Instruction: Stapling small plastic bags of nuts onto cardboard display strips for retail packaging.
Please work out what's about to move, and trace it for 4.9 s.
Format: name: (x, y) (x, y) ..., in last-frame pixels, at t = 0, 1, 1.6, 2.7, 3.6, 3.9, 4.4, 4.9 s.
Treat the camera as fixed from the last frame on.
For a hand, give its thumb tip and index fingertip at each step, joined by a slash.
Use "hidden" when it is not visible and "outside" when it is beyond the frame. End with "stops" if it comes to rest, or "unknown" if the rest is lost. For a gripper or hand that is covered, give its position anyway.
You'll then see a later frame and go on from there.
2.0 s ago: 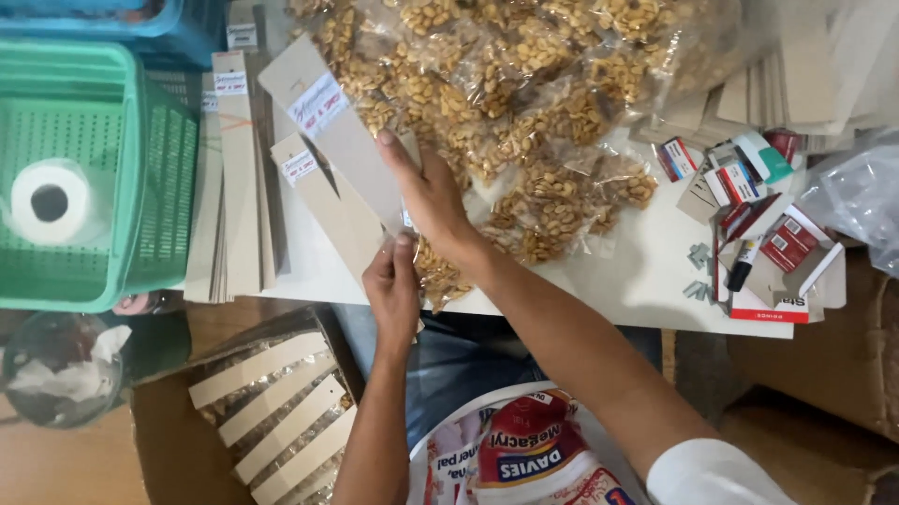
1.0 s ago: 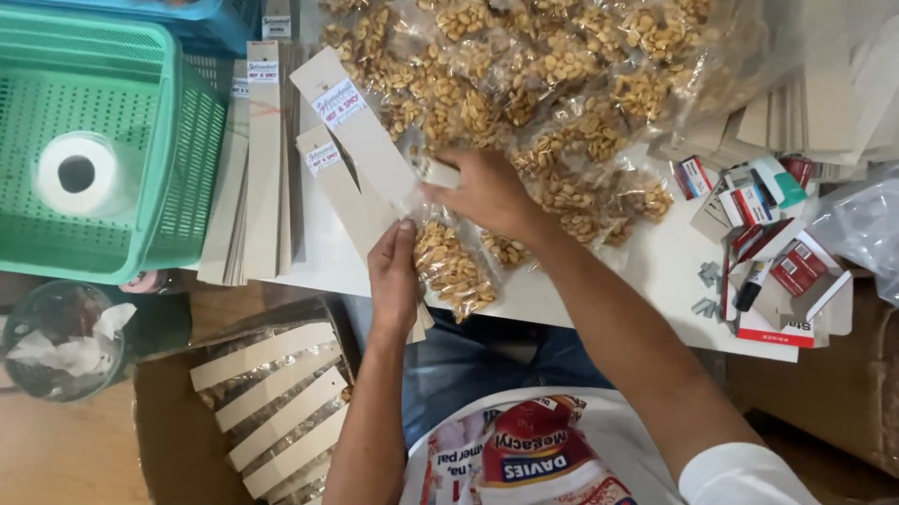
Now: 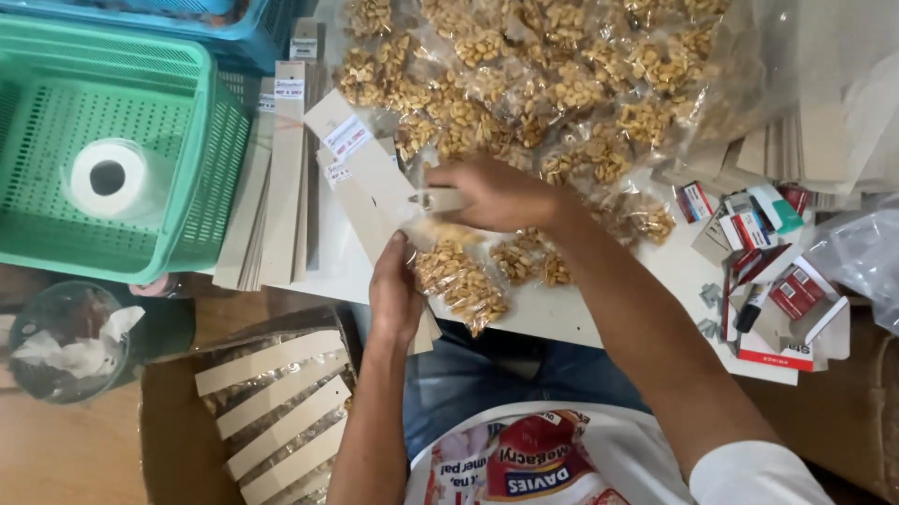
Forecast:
beige stapler: (440, 201) (479, 144) (479, 126) (509, 180) (471, 155) (460, 162) (475, 163) (479, 143)
labelled cardboard display strip: (393, 203) (406, 211) (415, 220) (439, 209) (469, 214) (435, 217) (453, 210) (487, 217)
small bag of nuts: hidden hidden hidden hidden hidden hidden (445, 214) (480, 239)
left hand: (402, 232)/(405, 224) (406, 230)/(394, 226) (404, 222)/(409, 214) (421, 220)/(434, 211) (466, 227)/(467, 217) (425, 231)/(426, 225) (408, 188)/(435, 180) (464, 209)/(476, 212)
right hand: (436, 221)/(419, 198) (486, 139)/(491, 119) (483, 144)/(493, 122) (516, 163)/(515, 172) (450, 117)/(432, 154) (454, 178)/(477, 142) (458, 183)/(464, 173) (462, 106)/(434, 133)

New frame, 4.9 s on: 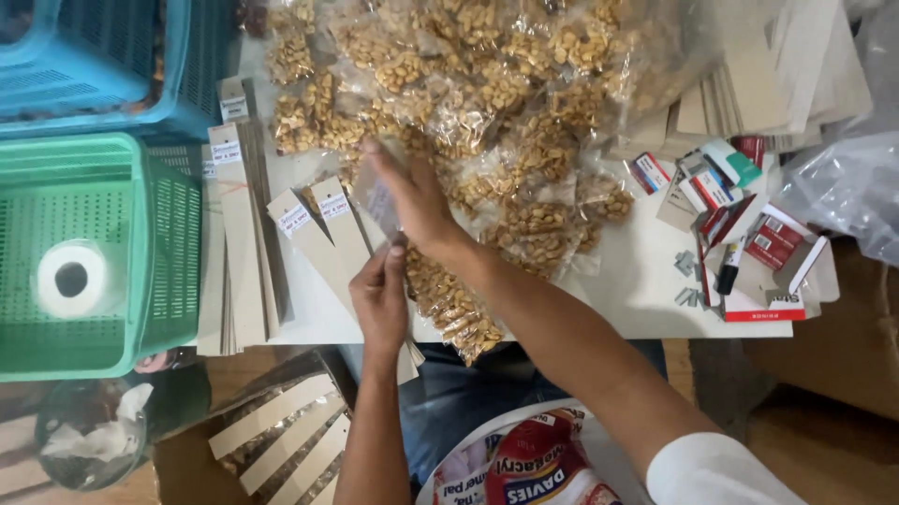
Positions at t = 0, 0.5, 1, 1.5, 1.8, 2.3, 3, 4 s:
beige stapler: (399, 175) (480, 118) (492, 92) (412, 162) (401, 157) (552, 185) (602, 218) (566, 214)
labelled cardboard display strip: (416, 250) (417, 246) (419, 255) (407, 254) (418, 252) (167, 504) (311, 487) hidden
small bag of nuts: (426, 267) (420, 236) (422, 240) hidden hidden hidden hidden hidden
small bag of nuts: hidden hidden (452, 129) (410, 232) (431, 250) outside hidden hidden
left hand: (401, 242)/(417, 240) (387, 228)/(392, 222) (388, 228)/(390, 211) (378, 217)/(403, 223) (404, 238)/(414, 218) outside (310, 420)/(307, 412) (389, 349)/(376, 359)
right hand: (366, 148)/(357, 174) (486, 117)/(478, 98) (464, 128)/(474, 128) (392, 188)/(408, 173) (379, 123)/(383, 160) (534, 215)/(527, 168) (569, 223)/(575, 217) (566, 226)/(559, 172)

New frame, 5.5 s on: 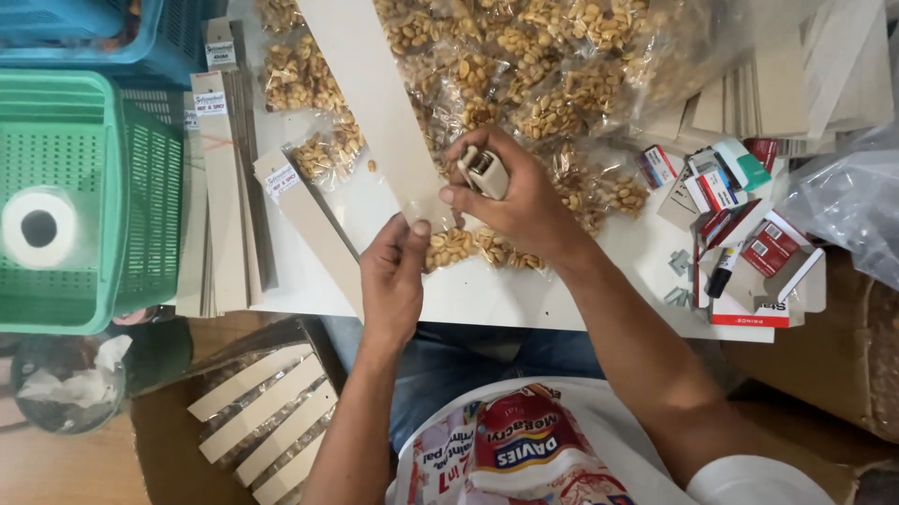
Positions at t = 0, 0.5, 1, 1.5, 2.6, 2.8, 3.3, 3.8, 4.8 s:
beige stapler: (485, 173) (461, 160) (517, 122) (442, 175) (460, 173) (433, 183) (408, 174) (487, 161) (556, 175)
labelled cardboard display strip: (372, 84) (416, 81) (312, 90) (358, 78) (309, 110) (322, 109) (309, 116) (350, 168) (392, 158)
small bag of nuts: (447, 241) (451, 236) (419, 234) (437, 250) (421, 253) hidden hidden hidden hidden
small bag of nuts: hidden hidden hidden hidden (463, 237) (409, 244) (413, 255) (428, 261) (472, 282)
left hand: (423, 217)/(438, 200) (441, 235)/(398, 193) (396, 222)/(412, 218) (412, 219)/(433, 231) (387, 233)/(388, 217) (352, 221)/(392, 211) (397, 243)/(413, 256) (390, 244)/(393, 233) (441, 253)/(451, 265)
right hand: (446, 194)/(450, 157) (411, 115)/(417, 120) (525, 112)/(516, 103) (421, 197)/(425, 164) (425, 202)/(436, 194) (416, 192)/(427, 180) (378, 134)/(376, 173) (468, 171)/(481, 154) (523, 180)/(548, 152)

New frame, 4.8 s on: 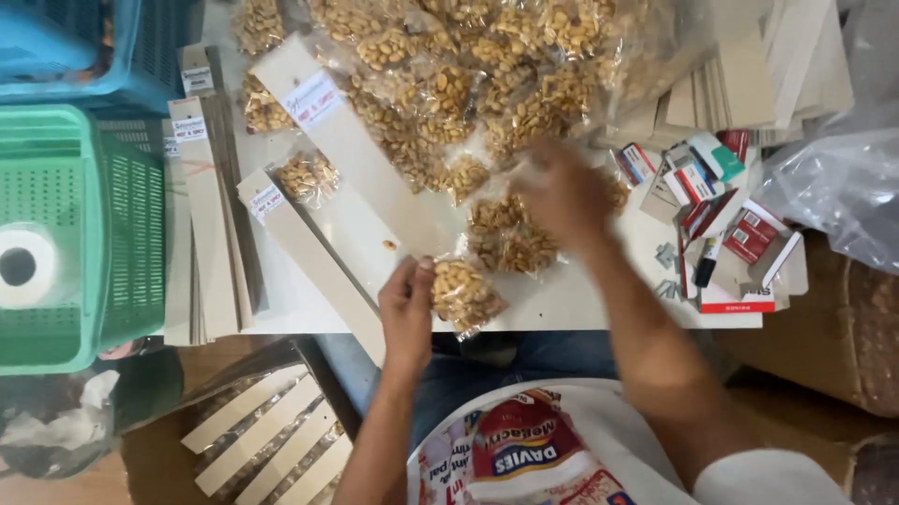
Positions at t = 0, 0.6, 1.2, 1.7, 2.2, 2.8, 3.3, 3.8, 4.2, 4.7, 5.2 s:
beige stapler: (531, 175) (456, 213) (471, 191) (546, 191) (457, 175) (541, 244) (481, 204) (463, 163) (472, 184) (549, 199) (461, 205)
labelled cardboard display strip: (368, 171) (391, 171) (446, 198) (385, 191) (404, 191) (363, 201) (415, 192) (416, 201) (462, 212) (401, 207) (403, 212)
small bag of nuts: hidden (444, 270) (473, 281) (445, 277) hidden hidden hidden hidden hidden hidden hidden
small bag of nuts: hidden hidden hidden (487, 255) (450, 261) (435, 265) hidden hidden hidden hidden hidden
small bag of nuts: hidden hidden hidden hidden hidden (511, 257) (467, 257) (451, 249) (476, 267) (440, 245) hidden
small bag of nuts: hidden hidden hidden hidden hidden hidden hidden hidden hidden (490, 212) (443, 252)
left hand: (424, 262)/(436, 273) (391, 236)/(427, 232) (456, 271)/(466, 259) (410, 250)/(413, 235) (420, 243)/(439, 264) (391, 250)/(408, 254) (417, 235)/(428, 219) (422, 237)/(440, 251) (454, 247)/(468, 241) (398, 237)/(398, 219) (418, 228)/(429, 231)
right hand: (499, 183)/(521, 154) (444, 230)/(445, 210) (448, 166)/(436, 194) (503, 228)/(505, 224) (422, 185)/(435, 177) (552, 260)/(535, 217) (469, 221)/(451, 188) (422, 176)/(437, 166) (474, 141)/(444, 138) (517, 229)/(520, 217) (455, 229)/(442, 183)

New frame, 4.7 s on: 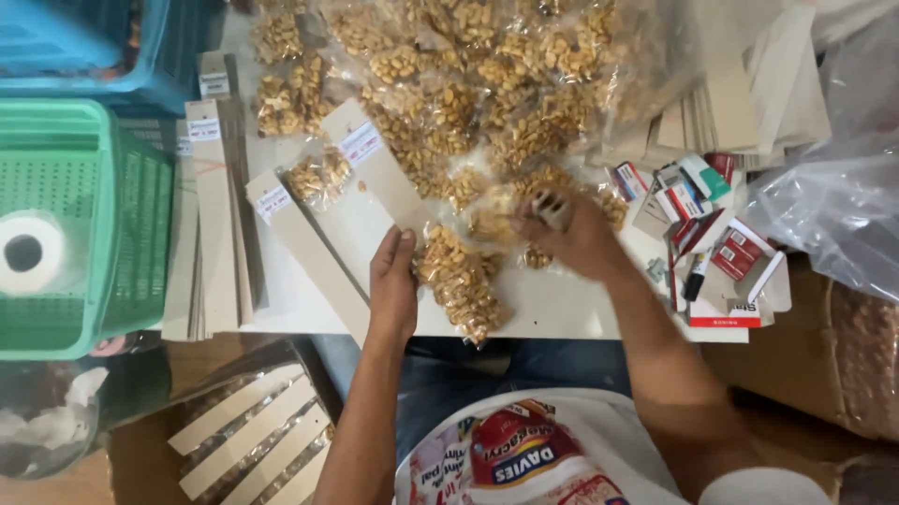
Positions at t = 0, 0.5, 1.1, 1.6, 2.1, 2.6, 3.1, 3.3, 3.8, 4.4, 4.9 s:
beige stapler: (551, 210) (467, 213) (446, 187) (513, 165) (506, 173) (423, 149) (430, 153) (467, 159) (398, 175) (404, 163) (448, 223)
labelled cardboard display strip: (407, 213) (412, 216) (431, 229) (399, 234) (406, 232) (415, 238) (424, 249) (383, 245) (412, 244) (426, 238) outside
small bag of nuts: (494, 220) (447, 256) (455, 277) (423, 253) hidden hidden hidden hidden hidden hidden hidden
small bag of nuts: hidden hidden hidden (465, 189) (431, 230) (427, 241) (432, 246) (391, 239) hidden hidden hidden
small bag of nuts: hidden hidden hidden hidden hidden hidden hidden hidden (402, 230) (428, 252) outside
left hand: (403, 242)/(403, 225) (425, 232)/(435, 236) (431, 256)/(440, 274) (388, 239)/(386, 223) (390, 239)/(393, 220) (391, 229)/(411, 253) (405, 239)/(418, 233) (357, 227)/(372, 230) (336, 209)/(373, 195) (403, 236)/(417, 226) outside
right hand: (519, 238)/(522, 226) (460, 236)/(450, 191) (425, 149)/(410, 183) (497, 183)/(510, 160) (473, 211)/(474, 196) (388, 165)/(405, 161) (391, 148)/(399, 159) (474, 155)/(472, 150) (393, 198)/(377, 159) (393, 114)/(379, 157) (454, 224)/(437, 209)

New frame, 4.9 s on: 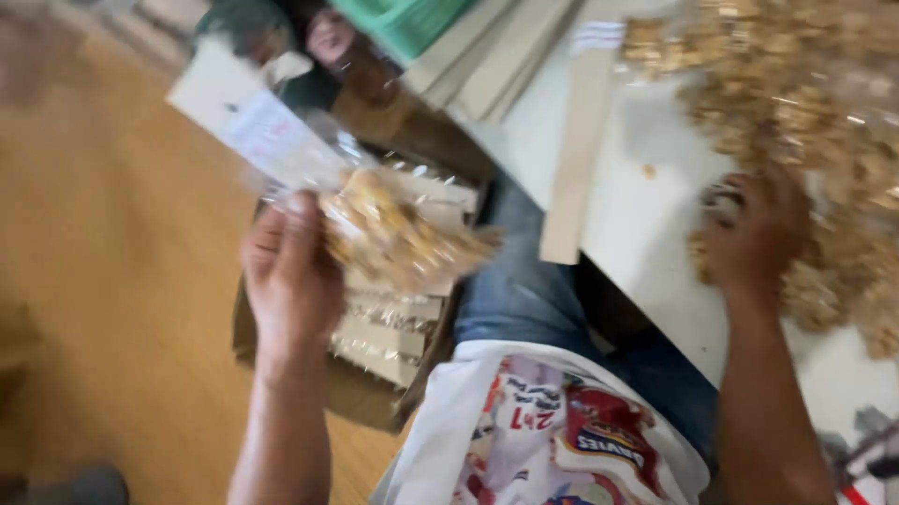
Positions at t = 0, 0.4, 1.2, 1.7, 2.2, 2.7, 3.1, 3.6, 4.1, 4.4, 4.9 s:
beige stapler: (725, 201) (730, 204) outside outside (798, 244) (862, 241) (791, 229) outside outside (838, 210) (798, 190)
labelled cardboard display strip: (323, 180) (350, 287) hidden hidden hidden hidden hidden hidden hidden hidden hidden
labelled cardboard display strip: (580, 140) (580, 140) (580, 140) (580, 140) (584, 159) (587, 142) outside outside outside (811, 18) (778, 13)
small bag of nuts: hidden hidden hidden hidden hidden (827, 201) (724, 241) (773, 243) (779, 219) (699, 237) hidden
left hand: (306, 200)/(327, 222) (321, 298)/(333, 287) (431, 242)/(435, 228) (589, 248)/(548, 191) (585, 263)/(555, 204) (538, 224)/(523, 230) (714, 202)/(730, 200) (755, 197)/(768, 189) (748, 194)/(750, 157) (689, 216)/(705, 202) (715, 171)/(721, 179)
right hand: (726, 206)/(733, 179) (720, 188)/(730, 180) outside outside (823, 244)/(790, 236) (854, 228)/(890, 230) (785, 229)/(800, 208) (861, 193)/outside outside/(864, 100) (806, 191)/(844, 188) (751, 196)/(776, 173)

